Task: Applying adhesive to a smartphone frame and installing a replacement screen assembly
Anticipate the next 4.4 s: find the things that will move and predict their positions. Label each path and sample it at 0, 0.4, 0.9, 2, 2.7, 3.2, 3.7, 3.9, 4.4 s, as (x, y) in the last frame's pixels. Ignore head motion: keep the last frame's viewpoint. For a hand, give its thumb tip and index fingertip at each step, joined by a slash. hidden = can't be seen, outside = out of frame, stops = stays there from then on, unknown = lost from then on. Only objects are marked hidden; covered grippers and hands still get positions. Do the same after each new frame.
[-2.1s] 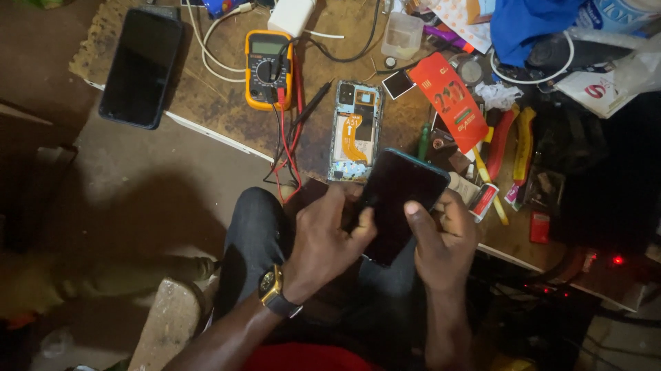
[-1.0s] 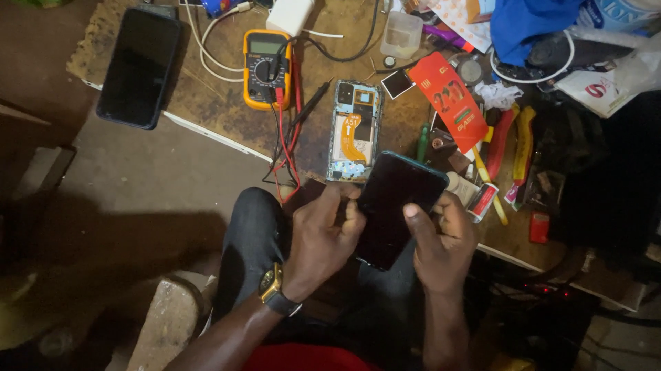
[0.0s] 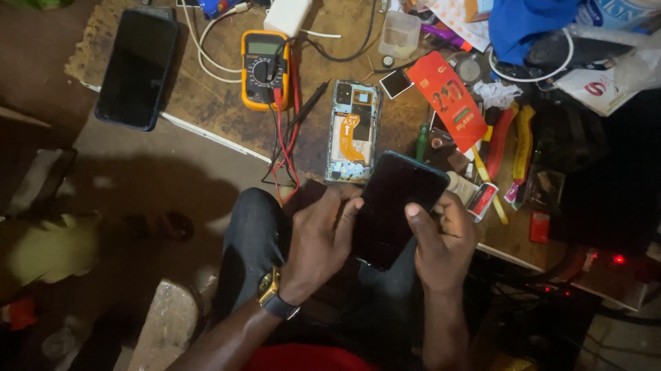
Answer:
teal-edged smartphone: (397, 210) (407, 208) (404, 213) (401, 219) (402, 223) (413, 217) (377, 226) (356, 227) (319, 222)
left hand: (360, 202)/(361, 197) (325, 193)/(337, 189) (369, 219)/(362, 194) (353, 222)/(357, 192) (370, 231)/(360, 195) (314, 210)/(324, 199) (352, 237)/(336, 250) (332, 238)/(329, 242) (302, 223)/(307, 232)
right hand: (413, 207)/(419, 196) (430, 205)/(435, 194) (422, 211)/(430, 197) (416, 216)/(422, 205) (415, 221)/(422, 211) (439, 213)/(446, 201) (393, 222)/(396, 200) (371, 224)/(369, 202) (335, 204)/(343, 176)

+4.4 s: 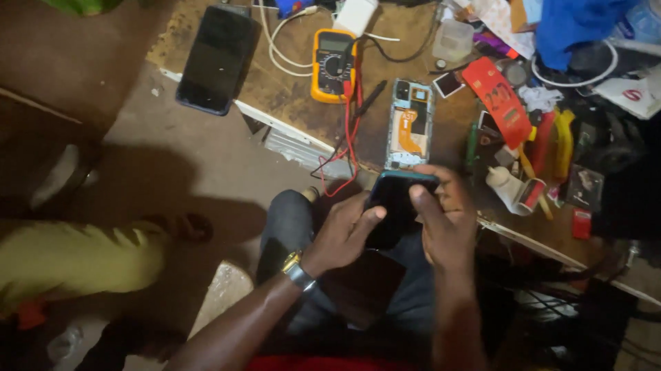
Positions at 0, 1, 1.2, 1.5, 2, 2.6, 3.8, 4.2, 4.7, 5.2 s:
teal-edged smartphone: (396, 210) (403, 215) (402, 215) (398, 213) (396, 216) (401, 221) (428, 223) (426, 227) (413, 228) (423, 228)
left hand: (380, 210)/(380, 221) (393, 209)/(388, 220) (397, 221)/(391, 222) (395, 210)/(392, 214) (396, 212)/(397, 208) (385, 219)/(396, 211) (304, 169)/(311, 178) (357, 200)/(359, 195) (361, 197)/(370, 204) (318, 173)/(380, 159)
right hand: (415, 193)/(419, 169) (401, 195)/(405, 181) (404, 191)/(408, 177) (410, 203)/(425, 172) (401, 216)/(403, 207) (413, 220)/(412, 216) (440, 224)/(442, 218) (444, 220)/(441, 212) (434, 217)/(430, 210) (443, 224)/(440, 223)

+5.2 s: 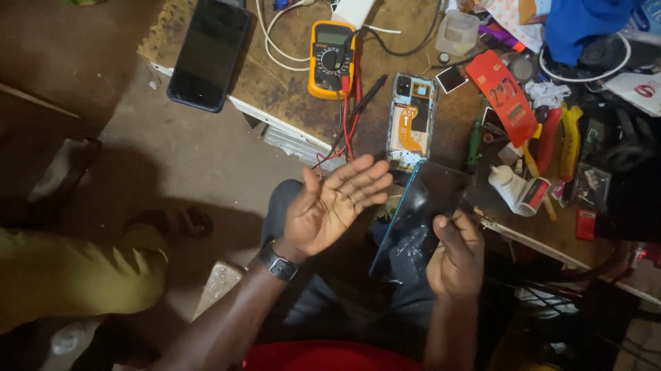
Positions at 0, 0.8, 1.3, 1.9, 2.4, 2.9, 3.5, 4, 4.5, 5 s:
teal-edged smartphone: (418, 223) (405, 221) (387, 220) (378, 202) (379, 216) (387, 246) (380, 240) (375, 241) (366, 237) (364, 236)
white and red glue tube: (518, 191) (518, 191) (518, 191) (518, 191) (510, 182) (438, 224) (418, 230) (416, 235) (407, 231) (404, 230)
small white glue cap: hidden hidden hidden hidden hidden hidden hidden (466, 216) (446, 209) (443, 208)
left hand: (304, 170)/(369, 154) (393, 230)/(394, 229) (383, 226)/(383, 223) (379, 210)/(386, 187) (379, 216)/(390, 194) (379, 246)/(394, 232) (378, 237)/(400, 224) (384, 234)/(405, 223) (368, 229)/(383, 219) (361, 230)/(381, 217)
right hand: (438, 218)/(435, 217) (418, 223)/(421, 216) (413, 234)/(419, 213) (560, 290)/(553, 276) (500, 196)/(506, 158) (417, 233)/(439, 212) (522, 166)/(524, 162) (466, 226)/(467, 203) (445, 216)/(449, 199) (445, 215)/(446, 197)

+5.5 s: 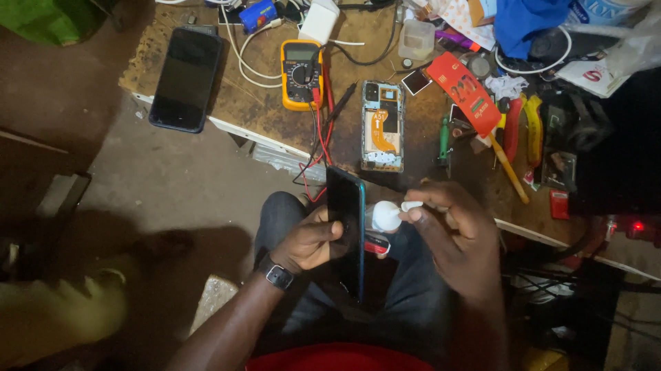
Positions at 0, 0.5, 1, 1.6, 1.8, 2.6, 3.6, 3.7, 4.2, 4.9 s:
teal-edged smartphone: (346, 232) (353, 230) (353, 229) (355, 228) (356, 229) (356, 227) (359, 220) (358, 221) (346, 210) (350, 209)
white and red glue tube: (382, 224) (384, 222) (385, 218) (387, 217) (388, 216) (388, 221) hidden hidden (477, 185) (461, 251)
left hand: (340, 230)/(355, 218) (348, 227)/(361, 219) (351, 224)/(366, 215) (352, 224)/(368, 214) (355, 222)/(371, 215) (356, 225)/(369, 213) (349, 223)/(354, 210) (350, 224)/(356, 211) (351, 203)/(366, 186) (354, 205)/(361, 188)
right hand: (413, 208)/(411, 192) (396, 200)/(406, 213) (398, 204)/(402, 204) (399, 206)/(394, 198) (393, 201)/(397, 202) (392, 206)/(405, 227) (397, 199)/(405, 226) (399, 199)/(402, 228) (517, 204)/(502, 209) (493, 263)/(485, 266)

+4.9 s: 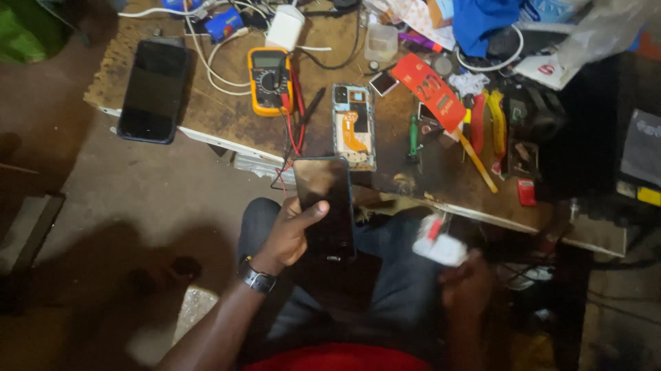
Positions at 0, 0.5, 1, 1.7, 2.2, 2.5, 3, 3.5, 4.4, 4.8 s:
teal-edged smartphone: (325, 209) (352, 222) (336, 217) (347, 223) (366, 224) (378, 225) (375, 226) (369, 228) (356, 234) (348, 235)
white and red glue tube: (440, 243) (386, 215) hidden hidden hidden hidden hidden hidden hidden hidden
left hand: (328, 205)/(335, 189) (358, 218)/(358, 214) (344, 210)/(344, 194) (353, 219)/(354, 208) (341, 223)/(354, 208) (330, 202)/(332, 205) (327, 202)/(332, 222) (351, 224)/(357, 204) (356, 232)/(357, 223) (341, 217)/(349, 209)
right hand: (471, 252)/(464, 256) (394, 224)/(383, 230) (386, 217)/(386, 213) (362, 229)/(364, 209) (382, 229)/(381, 218) (393, 226)/(393, 219) (393, 226)/(391, 219) (384, 230)/(384, 222) (359, 243)/(362, 232) (362, 253)/(378, 234)

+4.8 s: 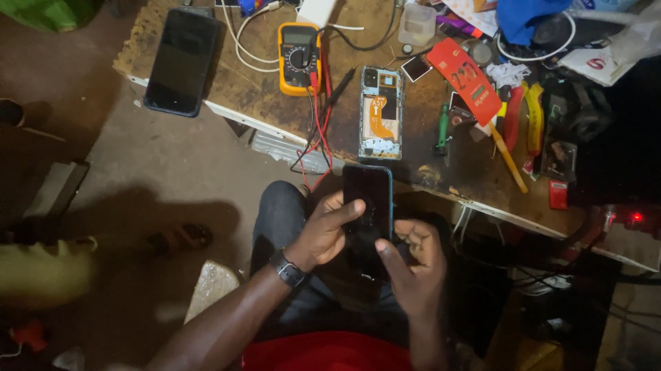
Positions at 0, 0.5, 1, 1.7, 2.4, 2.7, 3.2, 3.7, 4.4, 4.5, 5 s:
teal-edged smartphone: (369, 223) (378, 226) (381, 234) (379, 235) (379, 230) (382, 222) (381, 221) (376, 224) stops
left hand: (363, 204)/(372, 197) (377, 220)/(380, 211) (378, 225)/(380, 220) (384, 224)/(384, 221) (385, 218)/(383, 213) (388, 215)/(385, 219) (373, 202)/(387, 205) (373, 210)/(378, 207) (374, 208)/(378, 211) stops
right hand: (382, 242)/(399, 225) (399, 228)/(398, 210) (415, 213)/(385, 202) (421, 216)/(395, 206) (420, 204)/(398, 192) (418, 192)/(397, 173) (427, 193)/(397, 179) (409, 222)/(394, 196) (408, 230)/(395, 207) (404, 233)/(394, 208) (397, 242)/(384, 206)

